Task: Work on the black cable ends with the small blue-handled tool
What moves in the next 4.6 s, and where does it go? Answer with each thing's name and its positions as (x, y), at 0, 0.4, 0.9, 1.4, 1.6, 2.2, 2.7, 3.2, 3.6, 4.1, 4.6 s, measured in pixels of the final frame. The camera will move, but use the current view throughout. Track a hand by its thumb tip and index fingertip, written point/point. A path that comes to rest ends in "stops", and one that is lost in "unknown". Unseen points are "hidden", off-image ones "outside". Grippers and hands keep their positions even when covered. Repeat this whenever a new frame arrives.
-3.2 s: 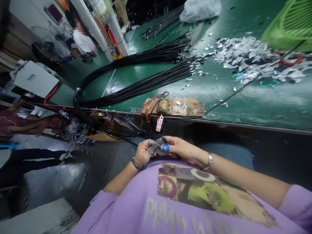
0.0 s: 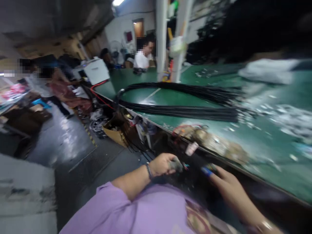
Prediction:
small black snips: hidden (203, 180) (202, 186) (202, 171) (209, 172) hidden hidden hidden (193, 174) (193, 171) (192, 168)
black cable: (146, 157) (156, 156) (158, 154) (159, 153) (158, 153) (158, 155) (158, 153) (155, 152) (155, 153) (156, 151) (155, 154)
left hand: (186, 166)/(180, 169) (188, 171)/(178, 172) (192, 181)/(180, 177) (189, 174)/(180, 176) (189, 173)/(179, 174) (191, 175)/(180, 175) (190, 174)/(178, 173) (185, 183)/(174, 179) (188, 175)/(176, 172) (187, 169)/(176, 169) (191, 171)/(179, 169)

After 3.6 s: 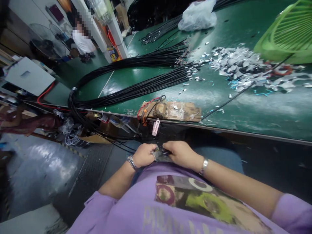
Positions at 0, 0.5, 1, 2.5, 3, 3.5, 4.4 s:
small black snips: (167, 152) (166, 149) (165, 146) (171, 150) stops
left hand: (164, 154)/(155, 156) (160, 152)/(153, 155) (164, 150)/(156, 153) (156, 149)/(150, 152) (155, 148)/(151, 152) (159, 152)/(152, 154) (159, 152)/(152, 153)
right hand: (165, 155)/(171, 154) (159, 149)/(164, 151) (161, 148)/(168, 148) (157, 146)/(159, 151) stops

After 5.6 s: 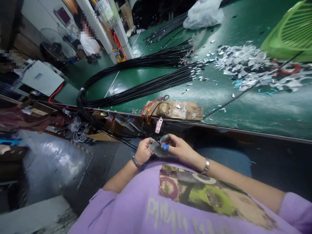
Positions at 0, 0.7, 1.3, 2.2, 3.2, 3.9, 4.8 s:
left hand: (162, 145)/(156, 147) (162, 147)/(156, 150) (165, 149)/(157, 151) (159, 150)/(159, 150) (166, 150)/(162, 153) (158, 149)/(158, 150) (157, 150)/(155, 151)
right hand: (159, 146)/(162, 143) (160, 142)/(161, 140) (162, 143)/(163, 139) (161, 145)/(162, 138) (167, 151)/(167, 144) (160, 148)/(167, 152) (162, 148)/(165, 149)

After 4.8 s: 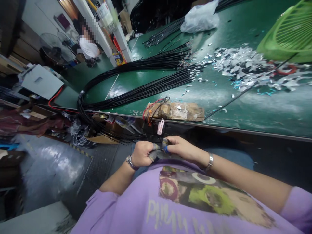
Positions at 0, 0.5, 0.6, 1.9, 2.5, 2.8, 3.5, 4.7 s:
small black snips: hidden (170, 131) (170, 132) (169, 140) (173, 146) (179, 144) (184, 146) hidden
black cable: hidden hidden hidden hidden (133, 144) (137, 147) (140, 147) (139, 144)
left hand: (160, 152)/(158, 153) (151, 142)/(153, 138) (152, 140)/(153, 137) (154, 141)/(154, 144) (154, 141)/(157, 143) (161, 144)/(162, 136) (165, 148)/(166, 150) (161, 144)/(164, 141)
right hand: (164, 150)/(168, 150) (158, 126)/(160, 133) (160, 124)/(162, 133) (164, 121)/(159, 131) (164, 131)/(162, 140) (168, 144)/(168, 145) (172, 137)/(174, 144) (170, 143)/(172, 149)

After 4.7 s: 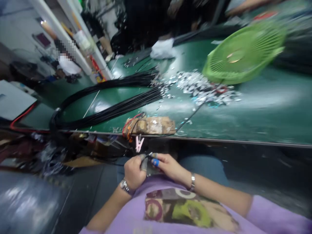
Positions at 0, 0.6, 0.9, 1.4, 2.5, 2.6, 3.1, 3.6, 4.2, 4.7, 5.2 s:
small black snips: hidden hidden (200, 150) (230, 139) hidden hidden hidden hidden hidden hidden hidden
black cable: (120, 164) (149, 149) (147, 155) (149, 157) (127, 164) (126, 165) (125, 164) (129, 163) (124, 166) (124, 164) (157, 168)
left hand: (142, 161)/(145, 157) (149, 153)/(146, 153) (149, 158)/(142, 161) (150, 164)/(147, 160) (149, 165)/(145, 168) (150, 165)/(146, 168) (145, 162)/(149, 161) (149, 167)/(151, 165) (151, 158)/(149, 163) (153, 157)/(149, 163) (152, 170)/(154, 174)
right hand: (149, 160)/(153, 165) (154, 156)/(152, 158) (198, 137)/(197, 132) (233, 120)/(232, 118) (155, 164)/(150, 159) (156, 164)/(151, 157) (156, 158)/(155, 148) (158, 161)/(156, 154) (161, 150)/(162, 153) (158, 160)/(154, 159) (163, 169)/(161, 166)

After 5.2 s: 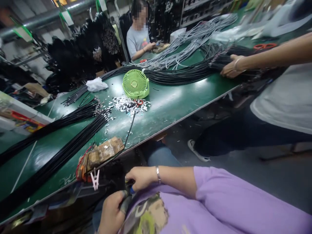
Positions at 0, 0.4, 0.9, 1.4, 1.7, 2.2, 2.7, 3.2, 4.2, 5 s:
small black snips: hidden hidden hidden hidden hidden (123, 181) (123, 182) (127, 185) (127, 188) (125, 197)
black cable: (128, 195) (124, 196) (120, 193) (118, 187) (89, 225) (89, 233) (90, 230) (89, 232) (86, 231) (85, 224)
left hand: (125, 201)/(128, 204) (127, 202)/(128, 206) (122, 198)/(123, 198) (116, 190)/(117, 187) (118, 189)/(119, 196) (116, 194)/(117, 199) (120, 195)/(121, 197) (119, 193)/(119, 199) (121, 199)/(120, 205) (111, 198)/(114, 196)
right hand: (133, 192)/(130, 190) (126, 197)/(127, 191) (121, 192)/(120, 187) (125, 188)/(124, 186) (129, 187)/(126, 187) (117, 190)/(117, 189) (115, 194)/(121, 189) (116, 194)/(122, 189) (118, 199)/(123, 193) (116, 196)/(122, 199)

